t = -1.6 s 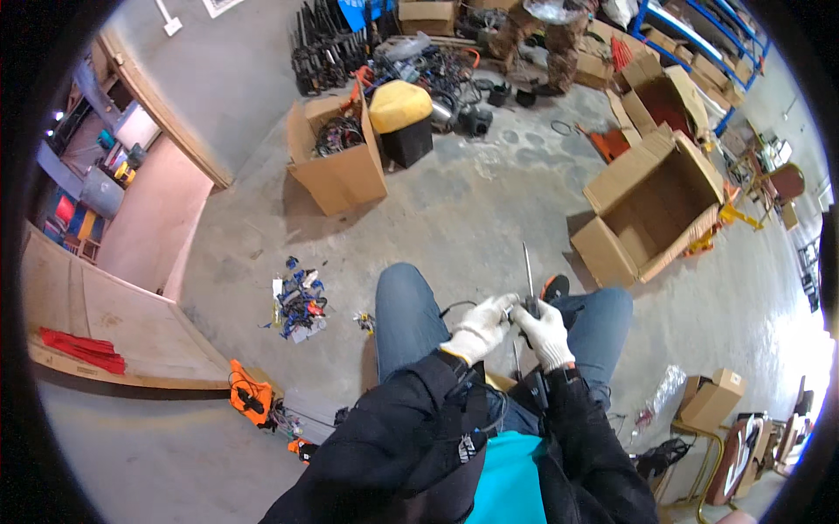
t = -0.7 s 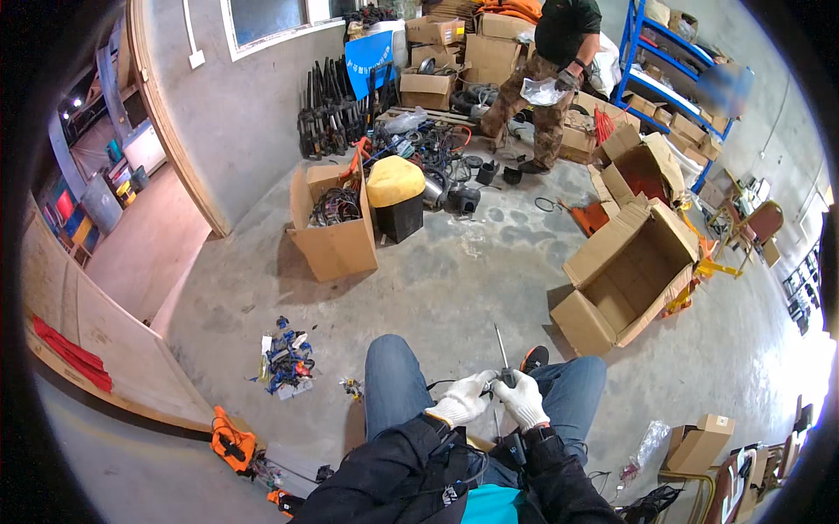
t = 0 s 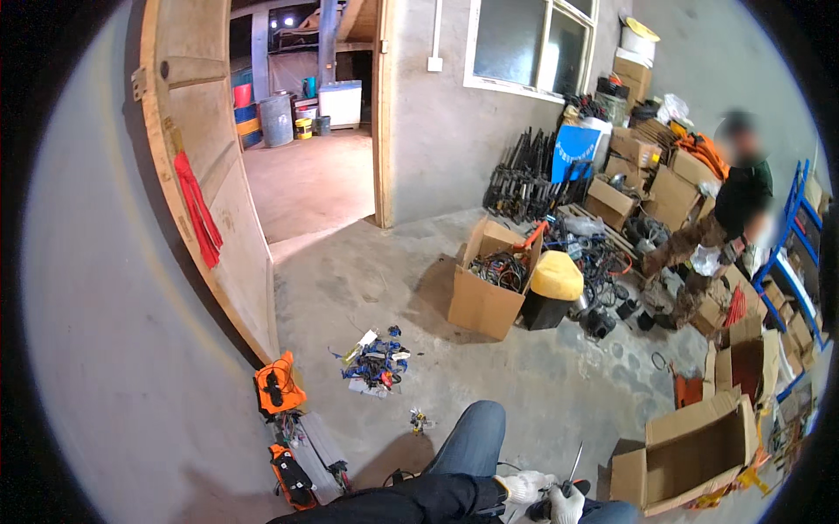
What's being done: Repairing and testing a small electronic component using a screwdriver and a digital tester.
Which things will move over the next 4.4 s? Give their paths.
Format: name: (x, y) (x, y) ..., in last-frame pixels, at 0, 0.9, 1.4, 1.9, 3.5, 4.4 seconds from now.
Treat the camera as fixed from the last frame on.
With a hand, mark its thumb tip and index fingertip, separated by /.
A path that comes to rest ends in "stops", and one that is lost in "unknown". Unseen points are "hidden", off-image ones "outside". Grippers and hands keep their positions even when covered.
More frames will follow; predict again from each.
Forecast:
screwdriver with black and red handle: (570, 479) hidden hidden hidden (553, 472) (552, 472)
black oval plastic cover: (548, 491) hidden hidden hidden (516, 439) (519, 442)
left hand: (538, 492)/(553, 484) (539, 474)/(547, 465) (539, 455)/(546, 443) (536, 450)/(540, 443) (521, 445)/(524, 431) (523, 447)/(528, 433)
right hand: (554, 487)/(556, 485) (563, 479)/(564, 473) (571, 478)/(571, 472) (572, 480)/(569, 479) stops

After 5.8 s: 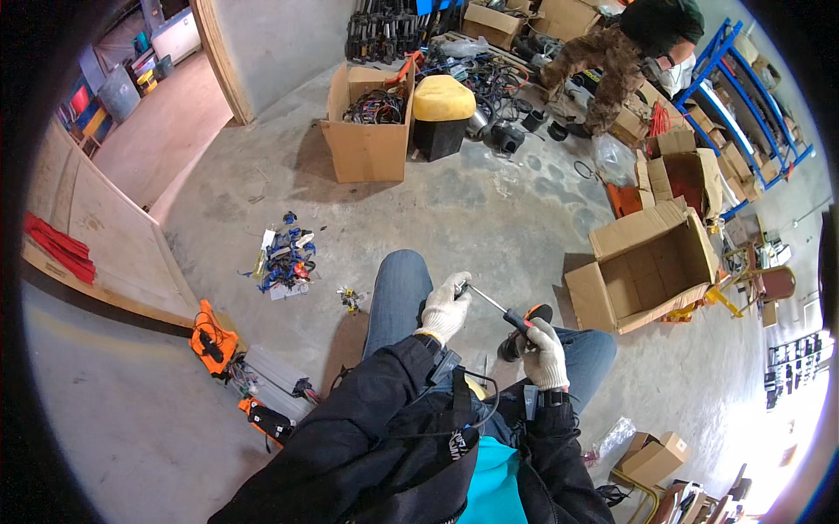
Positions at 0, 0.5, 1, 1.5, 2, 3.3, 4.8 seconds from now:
screwdriver with black and red handle: (509, 316) (509, 316) (508, 318) (507, 319) (507, 317) (502, 320) (525, 321)
black oval plastic cover: (460, 288) (461, 288) (461, 290) (461, 290) (461, 288) (456, 287) (498, 330)
left hand: (466, 294)/(466, 277) (466, 295)/(467, 277) (467, 295)/(468, 276) (465, 295)/(465, 279) (465, 295)/(465, 277) (461, 292)/(460, 275) (494, 337)/(505, 317)
right hand: (535, 325)/(532, 317) (540, 323)/(532, 318) (535, 328)/(531, 321) (537, 324)/(528, 325) (533, 324)/(525, 326) (531, 323)/(521, 328) (505, 327)/(506, 333)

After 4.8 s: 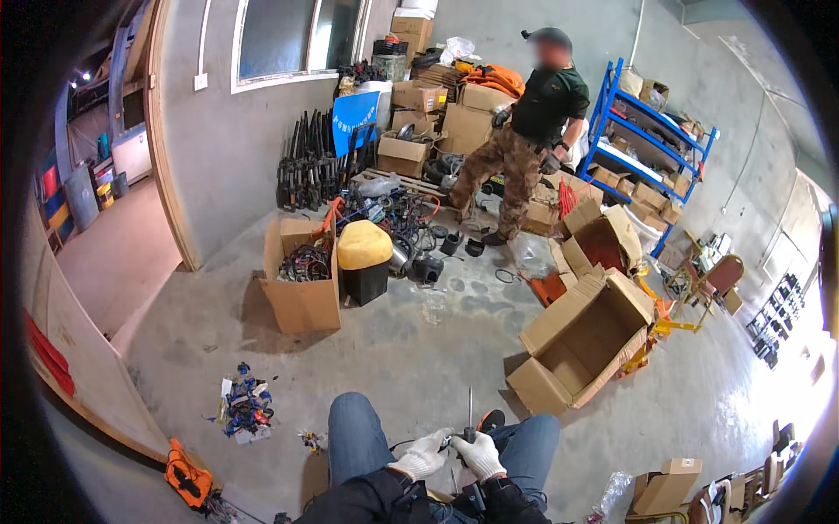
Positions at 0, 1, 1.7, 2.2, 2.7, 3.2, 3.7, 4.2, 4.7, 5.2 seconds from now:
screwdriver with black and red handle: (469, 430) (469, 437) (458, 428) (463, 420) (465, 419) (469, 419) (482, 406) (489, 411) stops
black oval plastic cover: (447, 443) (420, 434) (399, 428) (396, 429) (393, 426) (383, 406) (401, 416) (398, 423) (403, 430) (412, 434)
left hand: (446, 449)/(451, 431) (429, 439)/(424, 431) (399, 415)/(389, 406) (397, 415)/(387, 405) (388, 410)/(381, 403) (376, 391)/(373, 389) (395, 399)/(385, 387) (392, 407)/(382, 396) (399, 415)/(390, 403) (409, 420)/(400, 407)
right hand: (451, 439)/(456, 444) (455, 448)/(458, 448) (445, 440)/(451, 448) (447, 430)/(450, 437) (450, 428)/(452, 435) (454, 426)/(453, 434) (466, 409)/(459, 412) (472, 412)/(466, 414) stops

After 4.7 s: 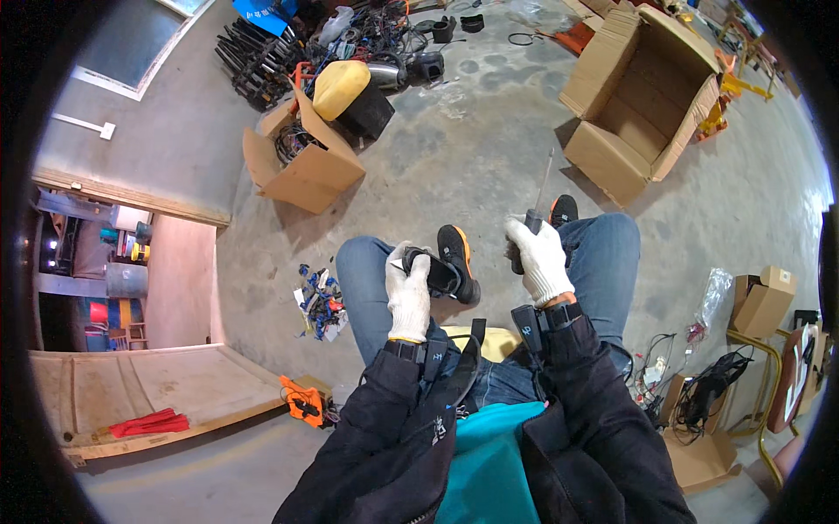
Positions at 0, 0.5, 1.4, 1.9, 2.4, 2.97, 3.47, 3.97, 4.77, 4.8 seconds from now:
screwdriver with black and red handle: (534, 214) (535, 216) (539, 223) (529, 217) (532, 218) (536, 219) (533, 216) (538, 219) (552, 219) (552, 219)
black oval plastic cover: (437, 272) (448, 274) (444, 273) (442, 276) (433, 281) (449, 276) (443, 281) (454, 277) (444, 272) (443, 271)
left hand: (422, 257)/(411, 245) (436, 259)/(425, 245) (430, 254)/(420, 243) (428, 258)/(418, 247) (422, 264)/(415, 255) (436, 260)/(428, 248) (432, 263)/(425, 250) (441, 260)/(432, 247) (428, 257)/(430, 253) (429, 256)/(432, 253)
right hand: (510, 222)/(507, 223) (513, 226)/(511, 226) (514, 233)/(515, 234) (505, 228)/(504, 229) (508, 227)/(507, 228) (512, 229)/(511, 231) (507, 226)/(506, 227) (514, 227)/(512, 230) (524, 227)/(532, 220) (527, 226)/(537, 219)

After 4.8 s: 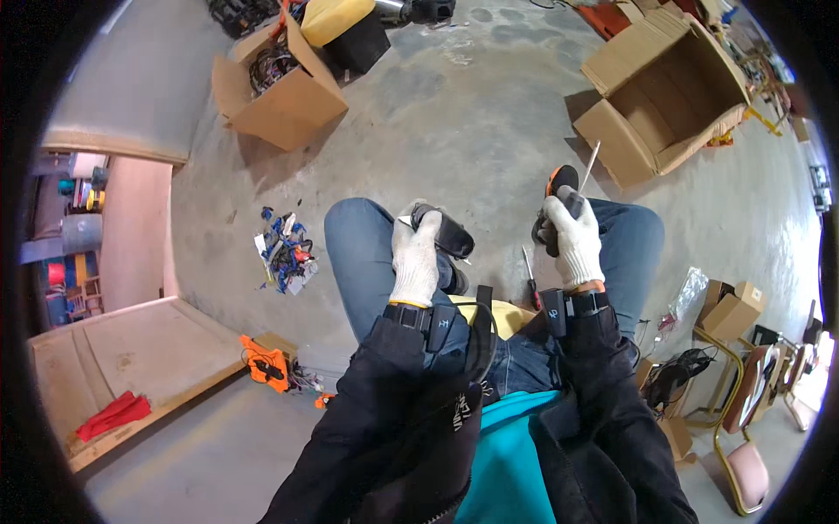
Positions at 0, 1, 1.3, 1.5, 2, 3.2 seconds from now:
screwdriver with black and red handle: (577, 196) (558, 210) (522, 226) (503, 235) hidden (504, 228)
black oval plastic cover: (450, 234) (467, 230) (469, 235) (466, 232) (473, 231) (460, 227)
left hand: (436, 216)/(438, 212) (454, 205)/(459, 202) (446, 204)/(463, 205) (438, 206)/(456, 207) (433, 204)/(458, 206) (431, 206)/(456, 213)
right hand: (552, 199)/(558, 192) (539, 215)/(540, 212) (496, 234)/(507, 221) (483, 254)/(496, 221) (475, 260)/(485, 227) (485, 235)/(483, 228)

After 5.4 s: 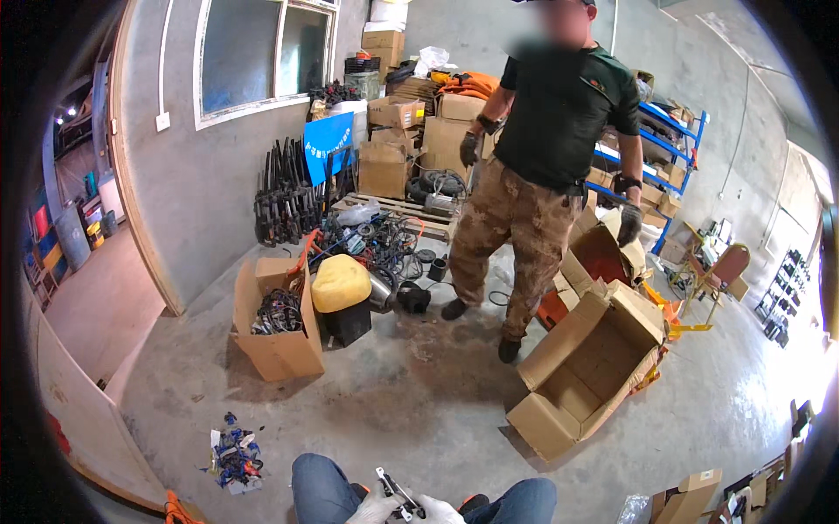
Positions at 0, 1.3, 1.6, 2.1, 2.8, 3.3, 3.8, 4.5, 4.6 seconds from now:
screwdriver with black and red handle: hidden (427, 498) (438, 490) (448, 490) stops
black oval plastic cover: (404, 498) (408, 488) (412, 479) (417, 477) stops
left hand: (402, 492)/(400, 486) (412, 498)/(407, 491) (400, 492)/(398, 472) (397, 496)/(399, 476) (372, 468)/(395, 471) (375, 468)/(396, 470) stops
right hand: (403, 514)/(409, 501) (421, 510)/(427, 503) (429, 498)/(428, 488) (434, 497)/(434, 494) (439, 493)/(439, 489) (438, 493)/(437, 487) (436, 493)/(437, 489) stops

